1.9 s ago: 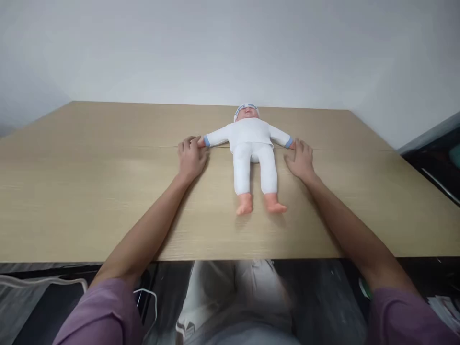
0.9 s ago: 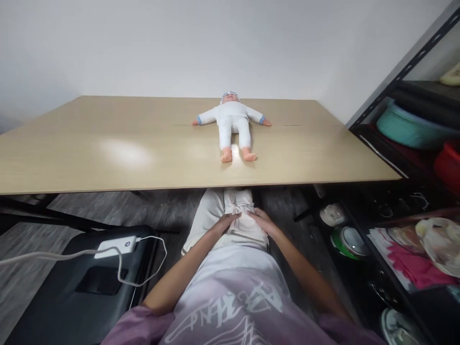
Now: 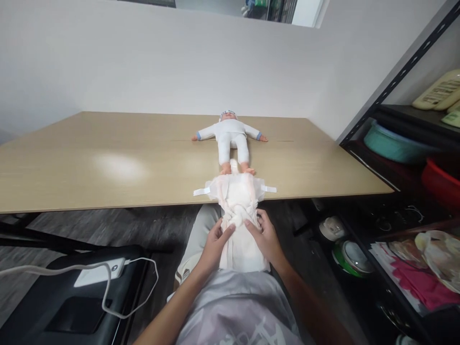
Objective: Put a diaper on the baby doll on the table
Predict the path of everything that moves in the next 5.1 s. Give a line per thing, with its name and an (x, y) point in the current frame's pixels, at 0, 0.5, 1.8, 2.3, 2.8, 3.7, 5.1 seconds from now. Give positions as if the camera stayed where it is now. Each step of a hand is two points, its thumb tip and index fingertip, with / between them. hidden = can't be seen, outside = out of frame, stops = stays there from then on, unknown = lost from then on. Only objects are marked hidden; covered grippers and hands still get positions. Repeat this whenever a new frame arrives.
baby doll in white outfit: (231, 135) (231, 135) (223, 112) (218, 113) (222, 116) (225, 128) (225, 125)
white disposable diaper: (239, 220) (241, 220) (233, 191) (228, 168) (223, 140) (223, 140) (224, 133)
left hand: (237, 223)/(238, 216) (237, 226)/(237, 228) (239, 134)/(244, 129) (235, 121)/(239, 114) (235, 138)/(239, 130) (205, 164)/(216, 158) (216, 139)/(217, 140)
right hand: (245, 220)/(250, 212) (228, 196)/(228, 181) (222, 177)/(220, 163) unknown

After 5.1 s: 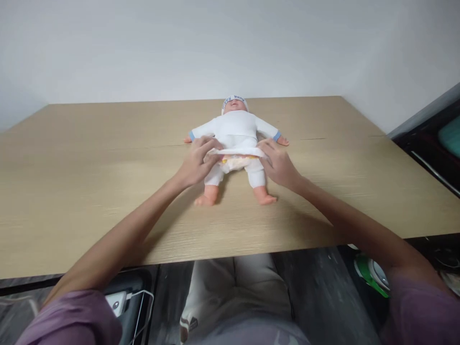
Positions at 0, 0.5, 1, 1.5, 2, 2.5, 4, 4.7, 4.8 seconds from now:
white disposable diaper: (236, 160) (235, 142) (238, 156) (239, 161) (239, 161) (238, 160) (236, 163) (236, 159) (236, 159)
left hand: (221, 155)/(222, 153) (225, 122)/(225, 128) (222, 133)/(216, 132) (262, 154)/(258, 148) (258, 155)/(256, 144) (249, 153)/(247, 134) (221, 128)/(219, 146) (232, 181)/(229, 185) (233, 186)/(229, 190)
right hand: (260, 154)/(252, 154) (246, 122)/(245, 130) unknown

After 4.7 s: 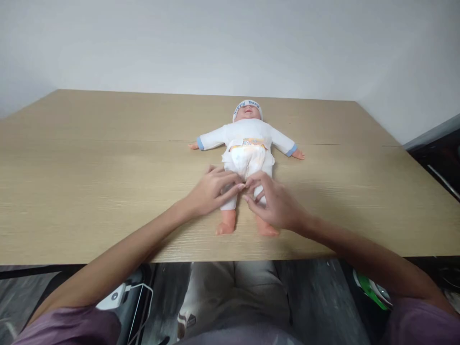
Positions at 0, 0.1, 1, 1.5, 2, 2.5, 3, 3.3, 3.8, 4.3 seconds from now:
baby doll in white outfit: (248, 147) (248, 147) (249, 146) (248, 146) (248, 146) (248, 146) (248, 146) (247, 147) (270, 179) outside
white disposable diaper: (247, 160) (247, 160) (249, 159) (248, 161) (248, 162) (249, 162) (248, 162) (248, 162) (278, 198) outside
left hand: (242, 184)/(239, 188) (242, 189)/(237, 192) (244, 178)/(240, 179) (244, 174)/(229, 165) (245, 173)/(241, 172) (242, 169)/(235, 170) (223, 150)/(215, 136) (223, 142)/(215, 134) (231, 175)/(212, 166) outside
right hand: (247, 193)/(248, 184) (254, 196)/(254, 189) (249, 189)/(249, 179) (257, 176)/(266, 168) (256, 178)/(260, 180) (260, 175)/(261, 176) (276, 152)/(281, 137) (271, 142)/(275, 132) (281, 160)/(282, 154) (297, 323)/(275, 298)

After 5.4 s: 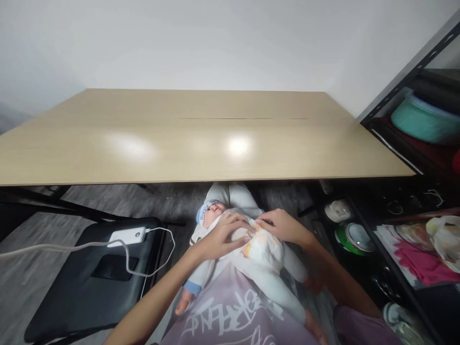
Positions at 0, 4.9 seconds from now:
baby doll in white outfit: (244, 240) (233, 251)
white disposable diaper: (266, 249) (247, 200)
left hand: (251, 240)/(256, 234) (263, 280)/(262, 256)
right hand: (258, 222)/(256, 230) (248, 215)/(249, 202)

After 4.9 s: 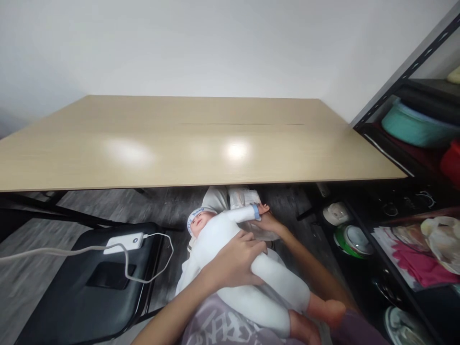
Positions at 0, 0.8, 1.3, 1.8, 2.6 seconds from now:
baby doll in white outfit: (234, 254) (229, 260) (258, 249) (258, 197) (241, 153)
left hand: (264, 284)/(262, 259) (241, 283)/(246, 270) (217, 246)/(200, 224) (222, 184)/(224, 163) (214, 142)/(204, 141)
right hand: (248, 218)/(249, 206) (229, 219)/(227, 214) (269, 205)/(261, 193) (277, 173)/(279, 172) (260, 138)/(263, 138)

